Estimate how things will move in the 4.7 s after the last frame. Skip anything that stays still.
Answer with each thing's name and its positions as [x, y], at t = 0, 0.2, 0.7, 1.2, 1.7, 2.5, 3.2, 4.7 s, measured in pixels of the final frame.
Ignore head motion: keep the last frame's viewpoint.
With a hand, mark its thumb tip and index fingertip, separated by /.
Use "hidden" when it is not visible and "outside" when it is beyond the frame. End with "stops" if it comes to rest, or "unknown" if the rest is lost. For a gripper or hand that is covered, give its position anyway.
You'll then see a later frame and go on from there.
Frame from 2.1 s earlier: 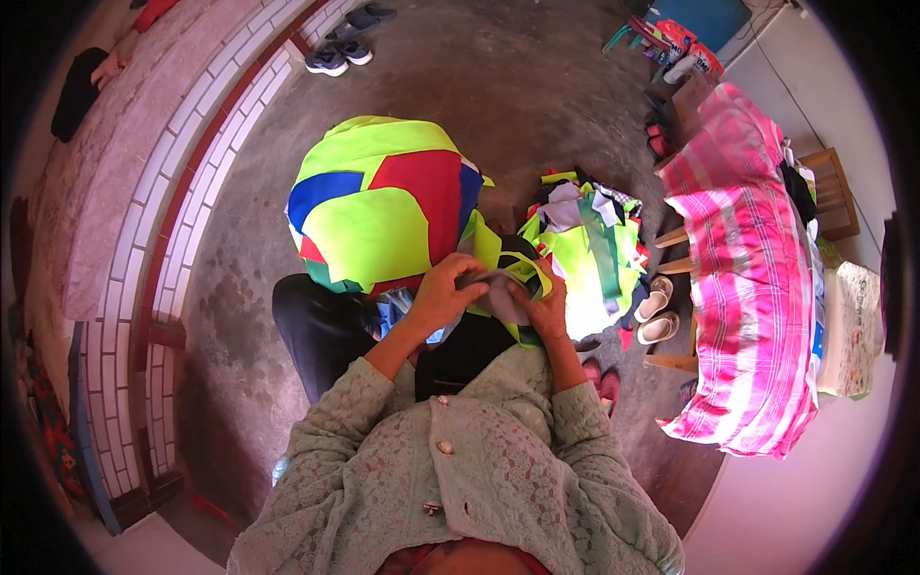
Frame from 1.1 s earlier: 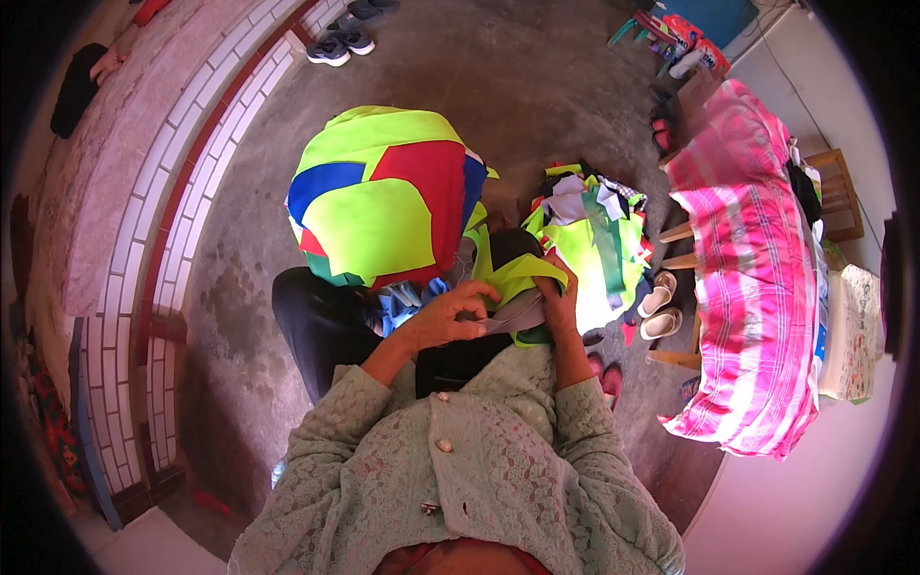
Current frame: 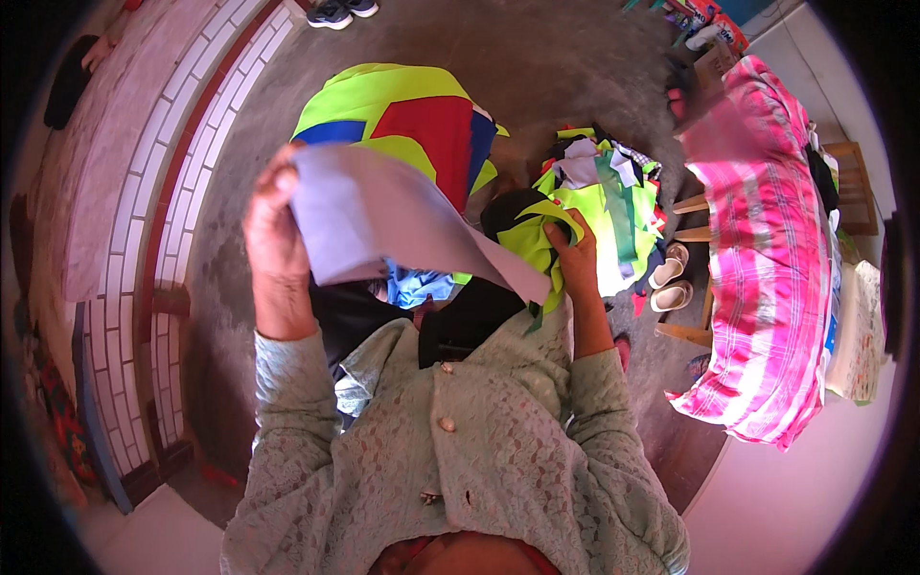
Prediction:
long gray fabric strip: [395, 213] [346, 164] outside [372, 128] [398, 120] [375, 109] [413, 42] [386, 112]
left hand: [283, 185]/[309, 155] [274, 124]/[291, 96] outside [299, 133]/[303, 127] [375, 56]/[373, 51] [318, 90]/[320, 86] outside/[419, 1] [276, 148]/[274, 123]

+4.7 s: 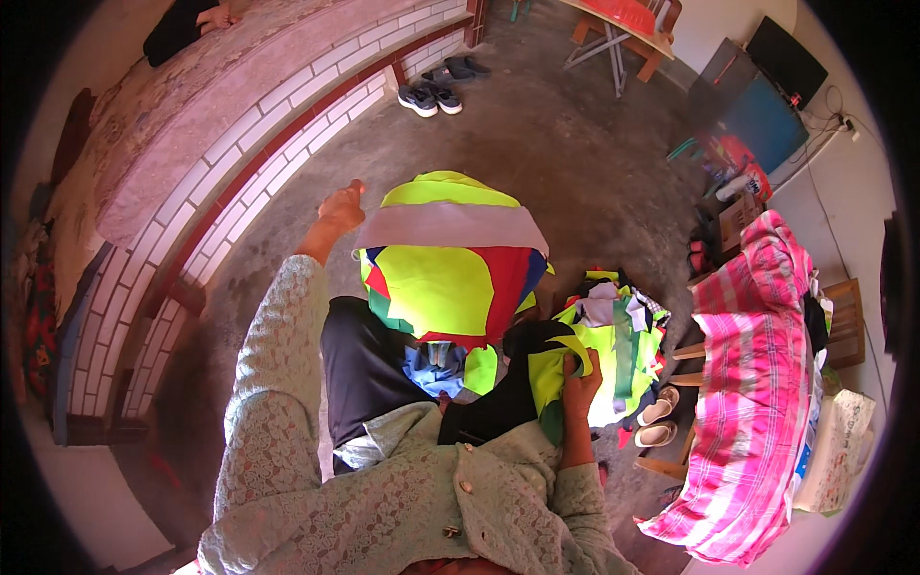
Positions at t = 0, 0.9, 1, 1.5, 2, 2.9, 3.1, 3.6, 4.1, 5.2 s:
large neon yellow fabric piece: [551, 368] [555, 368] [554, 369] [550, 364] [533, 359] [501, 346] [494, 337] [389, 221] [483, 261] [497, 268]
dark green fabric piece: [552, 421] [550, 420] [549, 421] [557, 386] [555, 386] [547, 395] [541, 397] [550, 393] stops
left hand: [355, 213]/[360, 190] [484, 300]/[483, 283] [525, 349]/[526, 331] [531, 362]/[528, 358] [512, 362]/[512, 357] [471, 322]/[482, 308] [463, 314]/[473, 298] [361, 211]/[360, 190] [502, 299]/[507, 285] [522, 329]/[531, 313]
right hand: [568, 355]/[574, 358] [573, 353]/[572, 358] [574, 353]/[573, 358] [577, 353]/[575, 356] [580, 353]/[576, 348] [592, 369]/[588, 370] [579, 371]/[576, 368] [593, 370]/[588, 365] stops

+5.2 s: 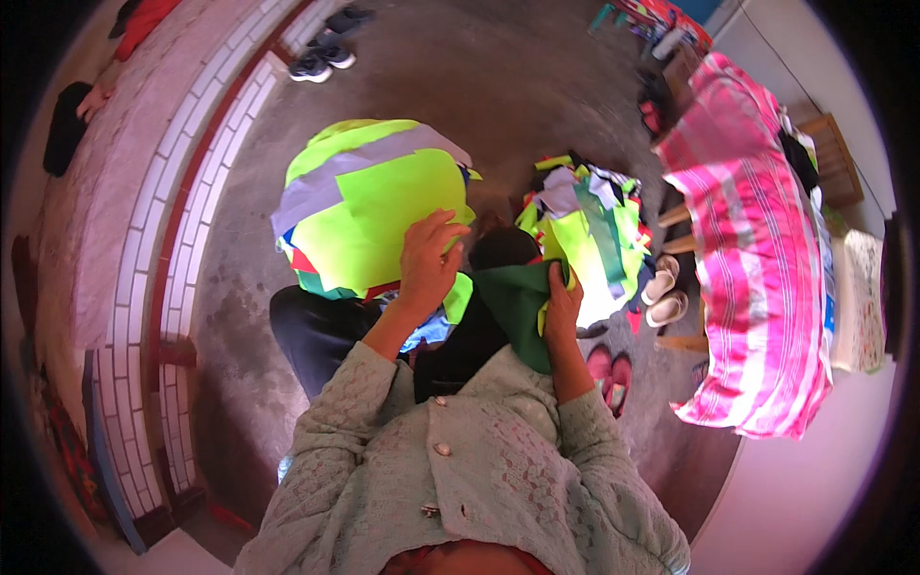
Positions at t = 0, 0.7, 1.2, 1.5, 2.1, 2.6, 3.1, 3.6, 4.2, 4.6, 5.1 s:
dark green fabric piece: [517, 303] [491, 305] [393, 235] [340, 138] [334, 158] stops
triangular neon yellow fabric piece: [546, 310] [548, 292] [529, 298] [529, 299] [535, 301] [531, 297] [537, 297] [511, 291] [474, 289] [362, 206] [329, 228]
small red fabric scrap: hidden [536, 264] [522, 273] [523, 274] [528, 275] [525, 272] [524, 272] [523, 285] [522, 299] [503, 300] [503, 301]
left hand: [463, 249]/[465, 230] [468, 278]/[474, 274] [381, 233]/[382, 205] [331, 135]/[328, 107] [312, 167]/[298, 147] [313, 216]/[300, 200] [488, 313]/[487, 288] [465, 294]/[472, 288] [441, 282]/[457, 260] [316, 235]/[325, 195] [299, 243]/[293, 235]

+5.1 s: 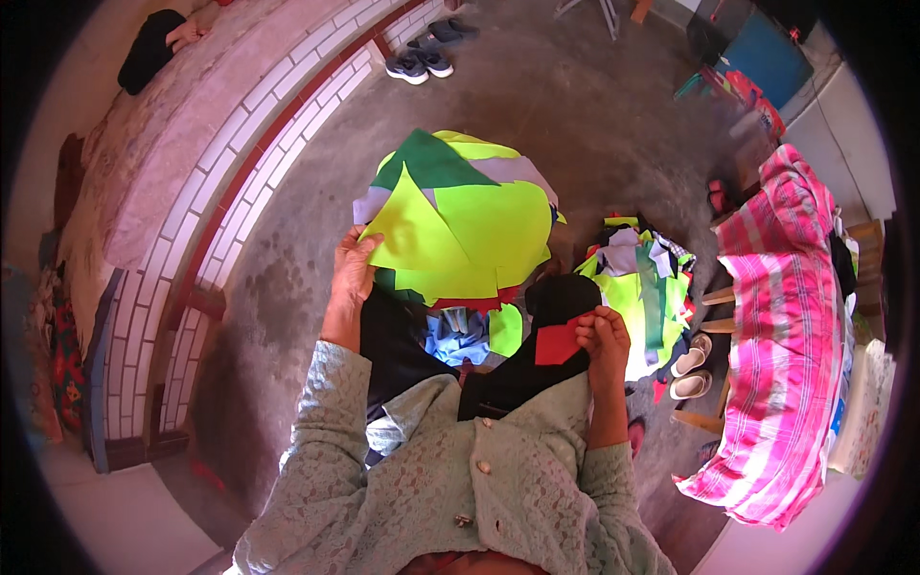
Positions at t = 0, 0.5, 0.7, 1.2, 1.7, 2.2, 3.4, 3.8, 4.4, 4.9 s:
small red fabric scrap: [558, 342] [560, 339] [565, 340] [566, 343] hidden hidden [600, 356] [615, 334] hidden hidden
pointed neon yellow fabric piece: hidden hidden hidden hidden hidden hidden hidden hidden [626, 318] [677, 316]
left hand: [378, 236]/[373, 227] [374, 231]/[363, 225] [377, 232]/[366, 218] [470, 219]/[459, 189] [465, 225]/[461, 196] [467, 228]/[457, 198] stops
right hand: [601, 317]/[598, 310] [607, 320]/[603, 312] [613, 325]/[612, 318] [588, 331]/[602, 319] [597, 357]/[596, 356] [531, 340]/[532, 339] [614, 356]/[616, 350] [622, 319]/[639, 317] [629, 338]/[635, 336] [682, 336]/[690, 320]

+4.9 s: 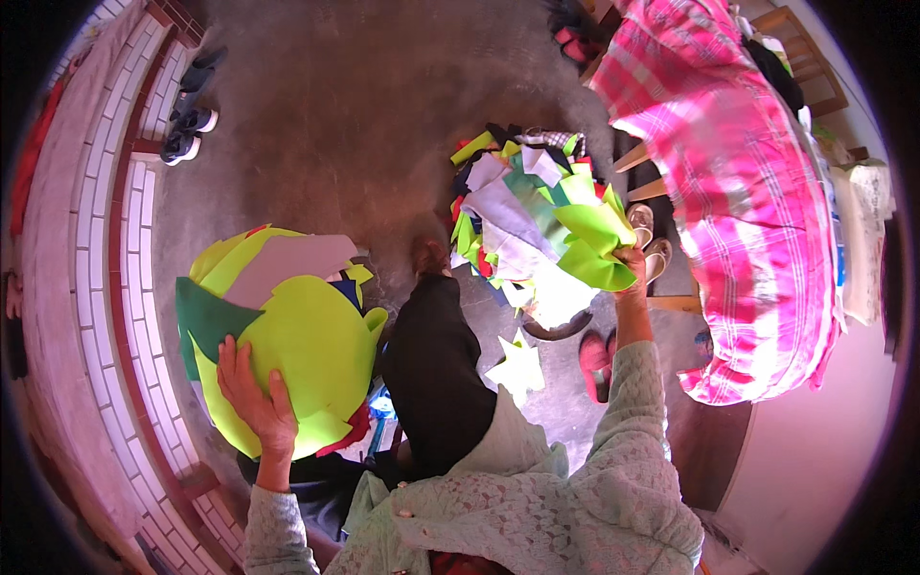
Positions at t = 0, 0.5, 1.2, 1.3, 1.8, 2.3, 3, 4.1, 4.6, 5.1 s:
pointed neon yellow fabric piece: [597, 230] [456, 322] [381, 386] [381, 386] [355, 439] [343, 438] [231, 420] [198, 258] [231, 270] [206, 323]
rounded neon yellow fabric piece: [592, 267] [438, 464] [384, 505] [381, 509] [374, 547] [372, 553] [337, 548] [326, 530] [325, 527] [338, 544]
left hand: [274, 371]/[244, 347] [282, 353]/[251, 333] [305, 372]/[269, 346] [349, 388]/[312, 352] [349, 401]/[343, 379] [320, 387]/[313, 377] [248, 409]/[217, 385] [212, 266]/[192, 250] [244, 274]/[221, 263] [300, 374]/[288, 347]
right hand: [615, 252]/[614, 227] [491, 318]/[476, 280] [414, 370]/[395, 333] [412, 372]/[393, 337] [394, 397]/[373, 369] [390, 400]/[383, 377] [392, 399]/[403, 387] [396, 398]/[407, 386] [394, 399]/[405, 388] [396, 386]/[408, 371]

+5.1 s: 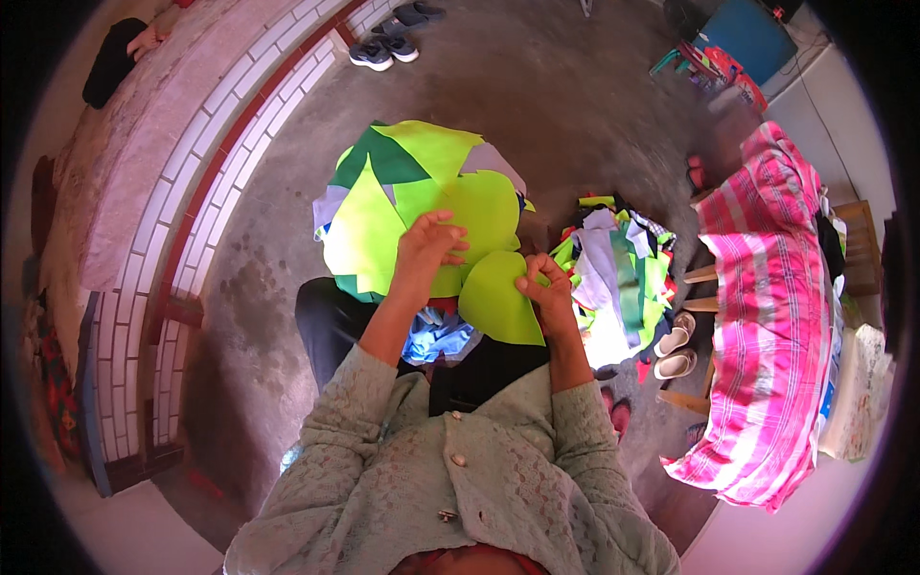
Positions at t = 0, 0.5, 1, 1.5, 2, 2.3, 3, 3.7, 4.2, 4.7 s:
rounded neon yellow fabric piece: [499, 298] [499, 311] [450, 279] [383, 175] [392, 179] stops
narrow neon yellow fabric scrap: hidden hidden [535, 275] [507, 288] [508, 288] [509, 287] [513, 284] [443, 187] [442, 44] [458, 160]
left hand: [458, 231]/[452, 214] [484, 286]/[490, 278] [444, 248]/[446, 221] [379, 174]/[373, 148] [382, 187]/[374, 149] [370, 191]/[355, 156] [501, 301]/[495, 282] [433, 201]/[422, 198] [448, 87]/[445, 79] [452, 198]/[465, 196]
right hand: [519, 282]/[531, 279] [524, 279]/[530, 261] [526, 273]/[532, 264] [526, 272]/[532, 266] [527, 274]/[533, 266] [527, 273]/[533, 264] [543, 259]/[535, 259] stops

